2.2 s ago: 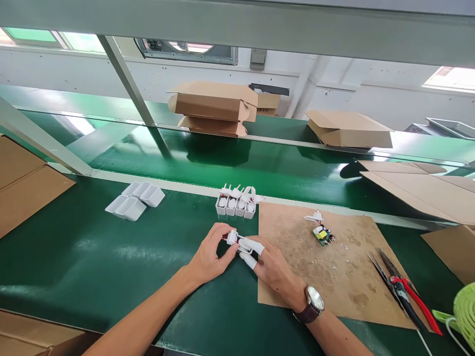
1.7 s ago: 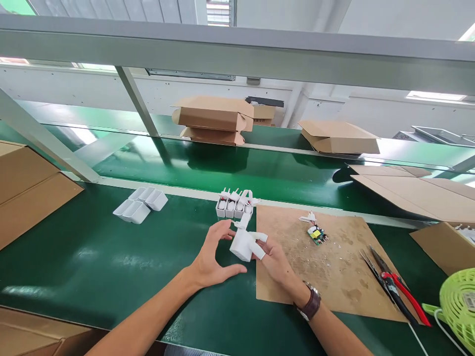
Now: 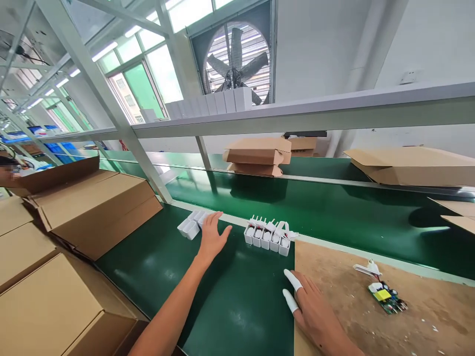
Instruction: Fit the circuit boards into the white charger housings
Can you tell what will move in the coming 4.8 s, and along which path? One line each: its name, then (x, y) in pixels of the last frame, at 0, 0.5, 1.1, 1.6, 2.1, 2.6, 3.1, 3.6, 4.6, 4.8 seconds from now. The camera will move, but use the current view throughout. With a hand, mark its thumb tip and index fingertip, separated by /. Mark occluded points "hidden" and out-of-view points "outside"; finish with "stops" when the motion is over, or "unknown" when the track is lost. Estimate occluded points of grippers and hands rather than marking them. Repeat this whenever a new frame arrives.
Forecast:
white charger housing: (219, 228) (234, 234) (267, 276) (267, 278) (268, 278) (266, 278) (266, 280) hidden (267, 274) (266, 272)
circuit board with wired plug cap: (387, 298) (387, 298) (386, 296) (367, 297) (350, 299) (287, 288) stops
circuit board with wired plug cap: hidden hidden hidden (410, 232) (410, 232) (410, 232) (410, 232) (388, 223) (430, 323) (430, 323)
left hand: (227, 225)/(223, 214) (236, 239)/(231, 245) (273, 290)/(277, 261) (272, 293)/(278, 262) (273, 294)/(278, 260) (272, 291)/(276, 259) (273, 290)/(272, 255) unknown
right hand: (290, 288)/(280, 265) (288, 288)/(278, 273) (383, 297)/(375, 279) (388, 316)/(350, 271) (373, 312)/(334, 275) (303, 294)/(293, 265) (391, 235)/(396, 225) (382, 225)/(389, 223) (288, 294)/(288, 262) (289, 301)/(285, 268)

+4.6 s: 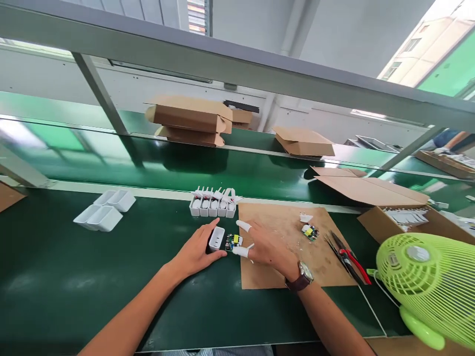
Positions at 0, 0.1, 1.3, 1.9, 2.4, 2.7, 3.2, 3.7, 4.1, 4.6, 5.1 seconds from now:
white charger housing: (217, 238) (216, 237) (218, 236) (220, 238) (220, 238) (220, 239) (229, 239) (224, 237) stops
left hand: (221, 249)/(220, 220) (222, 249)/(219, 219) (220, 241)/(222, 219) (220, 242)/(224, 221) (220, 243)/(224, 222) (221, 245)/(225, 223) (222, 250)/(226, 220) (224, 246)/(212, 212) (218, 243)/(212, 213) (222, 243)/(216, 215) (217, 236)/(220, 227)
right hand: (236, 248)/(235, 223) (236, 253)/(232, 229) (243, 248)/(236, 229) (243, 247)/(233, 229) (243, 247)/(234, 229) (242, 247)/(234, 226) (244, 243)/(236, 227) (234, 242)/(224, 235) (233, 244)/(223, 240) (236, 248)/(224, 244) (230, 247)/(221, 238)

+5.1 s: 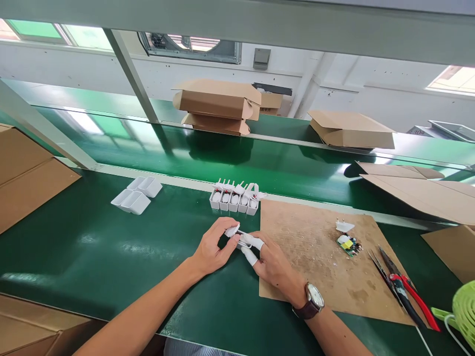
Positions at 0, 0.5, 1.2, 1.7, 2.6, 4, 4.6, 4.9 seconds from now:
white charger housing: (243, 241) (244, 243) (243, 241) (242, 242) (244, 239) (200, 205) (178, 199) (175, 198)
left hand: (236, 235)/(240, 226) (245, 250)/(239, 219) (245, 244)/(240, 228) (246, 247)/(239, 231) (251, 261)/(237, 214) (211, 211)/(196, 191) (185, 199)/(175, 180) (211, 200)/(206, 190)
right hand: (249, 248)/(239, 237) (253, 253)/(241, 247) (251, 250)/(241, 238) (252, 251)/(241, 236) (252, 238)/(249, 230) (254, 244)/(248, 237) (249, 249)/(242, 238) (256, 229)/(257, 214)

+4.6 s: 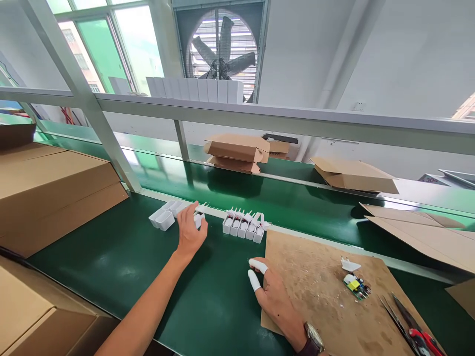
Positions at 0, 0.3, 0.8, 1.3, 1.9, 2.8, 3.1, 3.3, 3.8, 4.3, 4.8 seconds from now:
white charger with plug cap: (227, 224) (227, 224) (240, 204) (248, 196) (234, 194) stops
row of white chargers: (246, 227) (246, 227) (257, 208) (260, 197) (195, 183) stops
white charger housing: (198, 220) (197, 218) (197, 218) (197, 218) (197, 218) (262, 232) (264, 236) stops
cluster of empty white housings: (167, 213) (167, 213) (167, 213) (167, 213) (167, 213) (167, 213) (167, 213) (167, 213) (171, 209) (191, 212) (193, 214)
left hand: (205, 220)/(199, 204) (224, 223)/(221, 215) (242, 203)/(236, 199) (252, 195)/(247, 193) (206, 208)/(191, 196) (269, 243)/(260, 217) (254, 240)/(248, 215) (206, 213)/(200, 199) (179, 209)/(173, 206) (191, 216)/(191, 216) (197, 218)/(195, 218)
right hand: (253, 271)/(248, 260) (261, 255)/(263, 242) (269, 222)/(272, 207) (274, 213)/(275, 202) (281, 233)/(278, 230) (284, 242)/(277, 233) stops

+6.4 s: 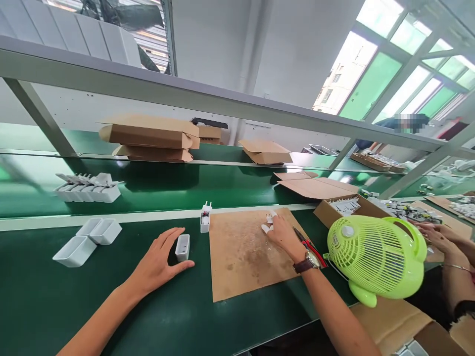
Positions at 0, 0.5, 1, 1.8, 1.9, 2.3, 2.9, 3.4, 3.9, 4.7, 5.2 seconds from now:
circuit board with wired plug cap: (269, 225) (249, 233) (238, 252) (220, 248) (209, 244) (202, 241) (198, 246) (197, 245) (198, 245) hidden hidden
left hand: (189, 256)/(184, 230) (190, 259)/(188, 233) (189, 258)/(188, 232) (187, 259)/(184, 228) (187, 260)/(183, 228) (188, 257)/(188, 231) (189, 258)/(191, 232) (189, 258)/(192, 232) (191, 260)/(193, 233) (189, 263)/(193, 233) (198, 268)/(184, 227)
right hand: (264, 226)/(263, 223) (246, 234)/(247, 232) (248, 258)/(230, 240) (231, 252)/(220, 235) (222, 251)/(212, 233) (214, 250)/(208, 232) (210, 256)/(204, 236) (209, 256)/(203, 235) (210, 256)/(204, 235) (203, 259)/(189, 248) (205, 255)/(191, 250)

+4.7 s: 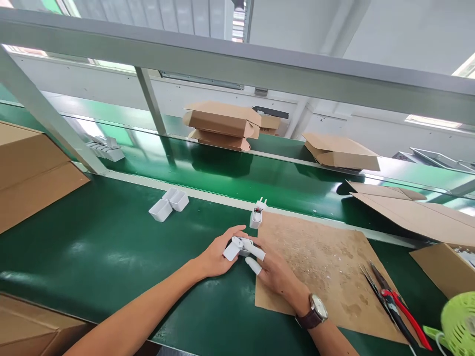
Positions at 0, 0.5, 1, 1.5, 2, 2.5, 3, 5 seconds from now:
white charger housing: (243, 247) (246, 244) (247, 244) (245, 246) (246, 246) (248, 246) (249, 250) (248, 215)
cluster of empty white housings: (168, 205) (168, 205) (168, 205) (168, 205) (168, 205) (168, 205) (168, 205) (184, 205)
left hand: (238, 254)/(247, 227) (248, 265)/(240, 219) (246, 255)/(243, 224) (242, 248)/(243, 238) (242, 248)/(243, 236) (246, 257)/(242, 224) (251, 260)/(245, 230) (191, 209)/(187, 192)
right hand: (253, 257)/(242, 241) (255, 253)/(244, 244) (254, 255)/(244, 245) (250, 252)/(241, 241) (250, 253)/(245, 236) (253, 250)/(248, 237) (255, 244)/(241, 245) (266, 228)/(264, 213)

